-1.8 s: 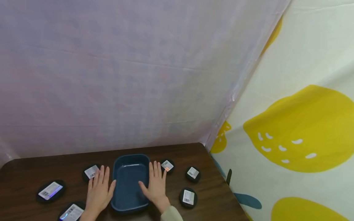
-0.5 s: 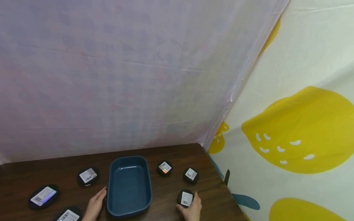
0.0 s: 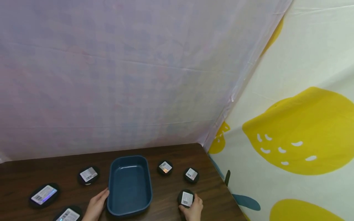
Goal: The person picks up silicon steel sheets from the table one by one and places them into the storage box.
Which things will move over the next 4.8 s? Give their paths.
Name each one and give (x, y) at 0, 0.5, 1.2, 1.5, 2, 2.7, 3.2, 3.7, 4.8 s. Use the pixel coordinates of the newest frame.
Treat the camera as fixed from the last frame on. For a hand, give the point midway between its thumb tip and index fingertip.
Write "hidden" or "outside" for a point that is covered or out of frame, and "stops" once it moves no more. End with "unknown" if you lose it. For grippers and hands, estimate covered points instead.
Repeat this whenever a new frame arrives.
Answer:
black round steel sheet with barcode label: (186, 199) (187, 199) (185, 192) (180, 183) (174, 173) (174, 165) (178, 159) (176, 159) (153, 162)
right hand: (186, 199) (186, 199) (184, 192) (179, 185) (174, 174) (174, 166) (177, 160) (175, 159) (152, 163)

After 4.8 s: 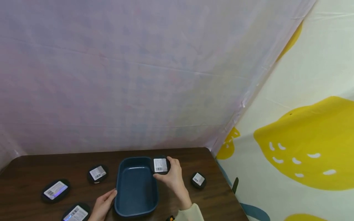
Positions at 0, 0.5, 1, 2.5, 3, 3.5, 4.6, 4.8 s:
black round steel sheet with barcode label: (160, 165) (149, 168) (142, 169) (136, 182) (135, 185) (135, 189) (136, 196) (136, 197)
right hand: (160, 166) (149, 168) (141, 169) (136, 182) (135, 185) (135, 189) (136, 197) (136, 198)

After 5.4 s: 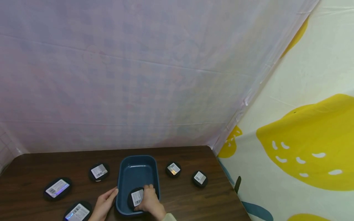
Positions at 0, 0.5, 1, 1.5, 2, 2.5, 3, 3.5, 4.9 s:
right hand: (137, 199) (139, 200) (137, 197) (154, 178) (179, 175) (196, 178) (200, 182) stops

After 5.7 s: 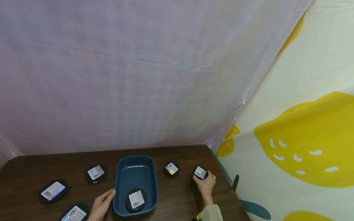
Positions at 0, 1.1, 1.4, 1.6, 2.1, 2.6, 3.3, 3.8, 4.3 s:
black round steel sheet with barcode label: (200, 173) (207, 159) (207, 156) (206, 155) (200, 157) (189, 158) (179, 159) (167, 161) (158, 163)
right hand: (199, 173) (206, 160) (206, 157) (205, 156) (199, 158) (189, 159) (178, 159) (167, 161) (158, 164)

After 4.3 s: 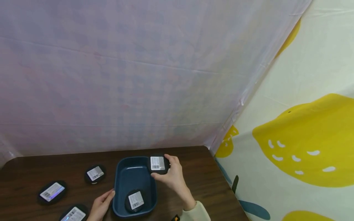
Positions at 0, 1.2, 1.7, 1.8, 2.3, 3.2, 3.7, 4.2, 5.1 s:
black round steel sheet with barcode label: (158, 163) (139, 170) (135, 171) (135, 171) (135, 176) (136, 187) (136, 190) (136, 192) (135, 196)
right hand: (158, 164) (139, 170) (136, 171) (135, 172) (135, 176) (136, 187) (135, 191) (135, 193) (135, 197)

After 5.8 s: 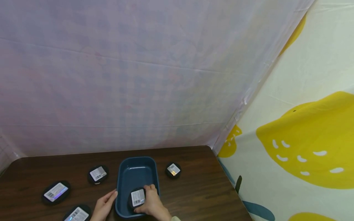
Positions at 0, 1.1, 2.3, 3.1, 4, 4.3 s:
right hand: (138, 199) (139, 188) (178, 178) (175, 170) stops

